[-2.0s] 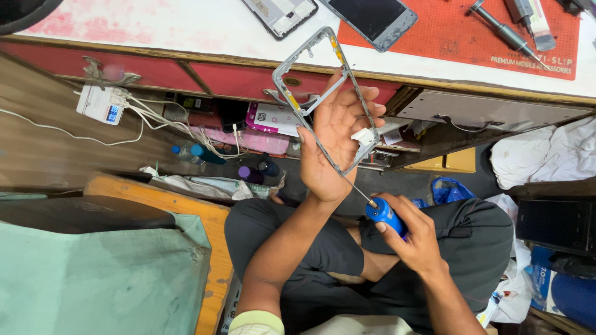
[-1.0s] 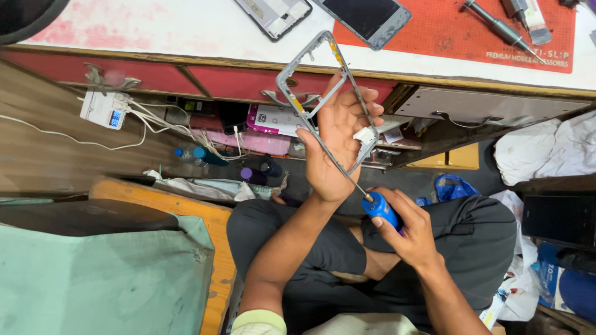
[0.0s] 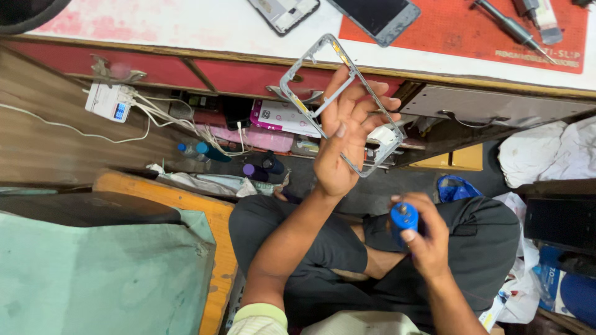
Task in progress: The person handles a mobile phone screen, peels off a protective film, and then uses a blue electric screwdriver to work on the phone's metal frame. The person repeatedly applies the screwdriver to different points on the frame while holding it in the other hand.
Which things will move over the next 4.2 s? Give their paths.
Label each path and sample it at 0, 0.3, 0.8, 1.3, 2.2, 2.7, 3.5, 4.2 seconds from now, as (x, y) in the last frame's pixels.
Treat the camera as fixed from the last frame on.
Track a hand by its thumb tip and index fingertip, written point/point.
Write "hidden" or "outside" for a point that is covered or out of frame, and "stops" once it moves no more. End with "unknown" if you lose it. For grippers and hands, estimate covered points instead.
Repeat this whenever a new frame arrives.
silver metal phone frame: (342, 105) (368, 118) (333, 120) (329, 121) (340, 125) (338, 128) (329, 134) (328, 134)
blue electric screwdriver: (404, 223) (407, 202) (394, 215) (390, 220) (391, 218) (388, 219) (383, 222) (383, 222)
left hand: (343, 127)/(347, 72) (378, 142)/(375, 76) (266, 114)/(317, 65) (261, 122)/(309, 64) (277, 119)/(330, 70) (276, 142)/(320, 76) (265, 167)/(290, 88) (265, 168)/(289, 92)
right hand: (401, 231)/(396, 200) (434, 198)/(395, 167) (391, 219)/(387, 192) (384, 225)/(386, 200) (384, 223)/(386, 198) (383, 224)/(385, 201) (377, 228)/(380, 202) (379, 228)/(380, 202)

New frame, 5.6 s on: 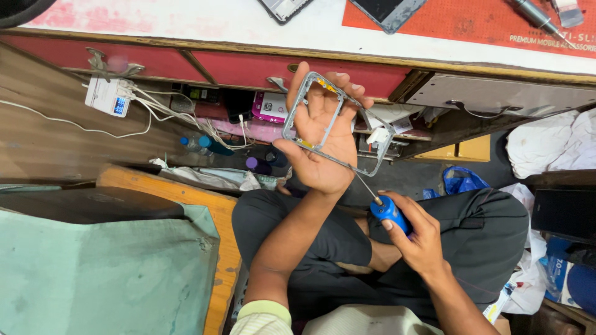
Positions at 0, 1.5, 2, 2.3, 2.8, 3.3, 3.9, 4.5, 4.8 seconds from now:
silver metal phone frame: (339, 124) (353, 125) (355, 128) (349, 128) (352, 131) (351, 138) (350, 140) (334, 120) (261, 109)
blue electric screwdriver: (390, 215) (393, 211) (387, 210) (381, 213) (383, 220) (385, 244) (385, 243) (395, 233) (401, 233)
left hand: (272, 148)/(305, 73) (296, 141)/(336, 70) (310, 161)/(334, 80) (313, 174)/(318, 87) (313, 179)/(324, 91) (315, 189)/(324, 108) (312, 192)/(324, 109) (286, 162)/(280, 78) (213, 161)/(180, 90)
right hand: (384, 220)/(386, 196) (388, 215)/(392, 190) (382, 215)/(387, 189) (377, 218)/(379, 193) (380, 220)/(380, 198) (389, 227)/(363, 214) (389, 226)/(365, 214) (405, 220)/(383, 200) (410, 218)/(389, 200)

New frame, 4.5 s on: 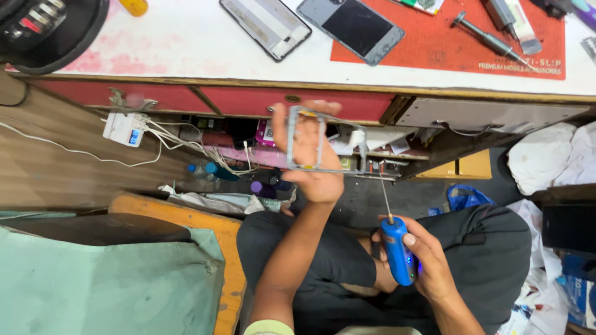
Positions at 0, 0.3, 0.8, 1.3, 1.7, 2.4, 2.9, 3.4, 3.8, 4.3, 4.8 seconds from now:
silver metal phone frame: (327, 142) (262, 134) (287, 22) (273, 28) stops
blue electric screwdriver: (398, 250) (404, 251) (407, 253) (401, 251) (402, 241) (442, 240) (486, 249) (499, 249) (543, 269) (517, 272) (488, 245)
left hand: (285, 182)/(279, 107) (218, 183)/(190, 121) (301, 56)/(245, 47) (300, 60)/(250, 35) (411, 168)/(421, 141) (406, 188)/(417, 173) (417, 205)/(415, 201) (428, 207)/(431, 199) (390, 157)/(390, 149) (380, 211)/(367, 207) outside
right hand: (406, 237)/(384, 218) (412, 235)/(391, 218) (413, 235)/(394, 218) (408, 236)/(389, 217) (411, 233)/(401, 208) (421, 233)/(426, 210) (463, 248)/(465, 220) (483, 255)/(490, 227) (525, 269)/(530, 244) (497, 269)/(501, 247) (468, 240)/(472, 225)

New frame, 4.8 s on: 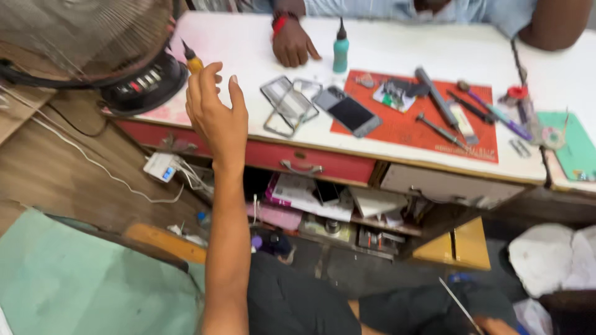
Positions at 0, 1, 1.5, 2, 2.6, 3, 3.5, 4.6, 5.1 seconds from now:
silver metal phone frame: (292, 108) (293, 107) (320, 147) (419, 234) (380, 199) (348, 191) (357, 198) (374, 206) (378, 208)
blue electric screwdriver: (482, 332) outside outside (424, 312) (416, 319) outside (441, 319) (450, 306) (444, 303)
left hand: (235, 79)/(219, 64) (284, 104)/(273, 110) (293, 154)/(294, 152) (391, 239)/(388, 233) (347, 199)/(374, 176) (326, 205)/(352, 174) (326, 194)/(366, 180) (341, 195)/(383, 193) (345, 196)/(386, 196)
right hand: (461, 325)/(465, 308) outside/(444, 326) (430, 334)/(436, 314) (417, 285)/(412, 265) (430, 280)/(419, 260) (423, 318)/(414, 305) (429, 325)/(440, 293) (445, 316)/(444, 281) (439, 316)/(437, 280)

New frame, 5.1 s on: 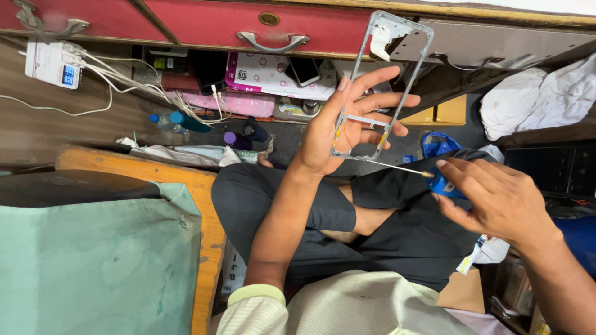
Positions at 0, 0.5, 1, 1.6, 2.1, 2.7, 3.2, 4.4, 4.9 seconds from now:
blue electric screwdriver: (447, 183) (441, 184) (449, 191) (449, 190) (446, 190) (433, 193) (443, 189) stops
left hand: (342, 78)/(395, 70) (345, 78)/(400, 74) (345, 77)/(398, 75) (350, 81)/(402, 75) (351, 82)/(402, 81) (349, 79)/(403, 76) (351, 83)/(403, 80) stops
right hand: (439, 195)/(443, 162) (433, 196)/(435, 164) (438, 200)/(446, 172) (438, 201)/(445, 171) (437, 202)/(443, 170) (423, 204)/(428, 174) (434, 199)/(439, 170) stops

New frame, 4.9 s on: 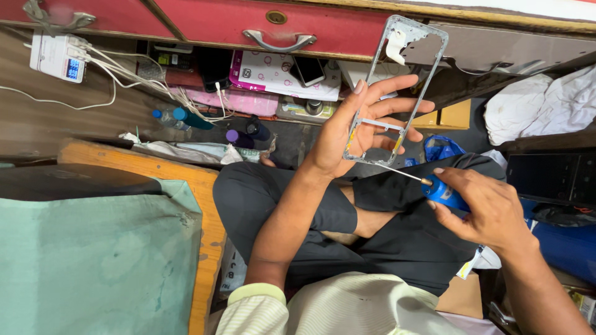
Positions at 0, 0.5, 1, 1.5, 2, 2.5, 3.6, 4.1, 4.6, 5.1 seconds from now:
silver metal phone frame: (395, 91) (399, 95) (388, 87) (369, 83) (351, 81) (366, 83) (392, 96) (385, 92) (398, 97) (401, 98)
blue electric screwdriver: (445, 192) (443, 193) (441, 195) (427, 198) (424, 196) (419, 200) (416, 199) (419, 199) (427, 197) (431, 197)
left hand: (359, 83)/(413, 80) (364, 84)/(416, 82) (348, 82)/(403, 76) (333, 103)/(383, 68) (315, 104)/(366, 65) (328, 87)/(381, 70) (356, 85)/(407, 86) (347, 84)/(401, 82) (359, 89)/(410, 89) (365, 92)/(416, 93)
right hand: (435, 202)/(442, 173) (434, 202)/(439, 174) (428, 202)/(435, 175) (417, 205)/(426, 179) (411, 203)/(423, 176) (409, 206)/(417, 179) (407, 208)/(413, 178) (409, 208)/(414, 179) (419, 207)/(425, 177) (422, 206)/(428, 177)

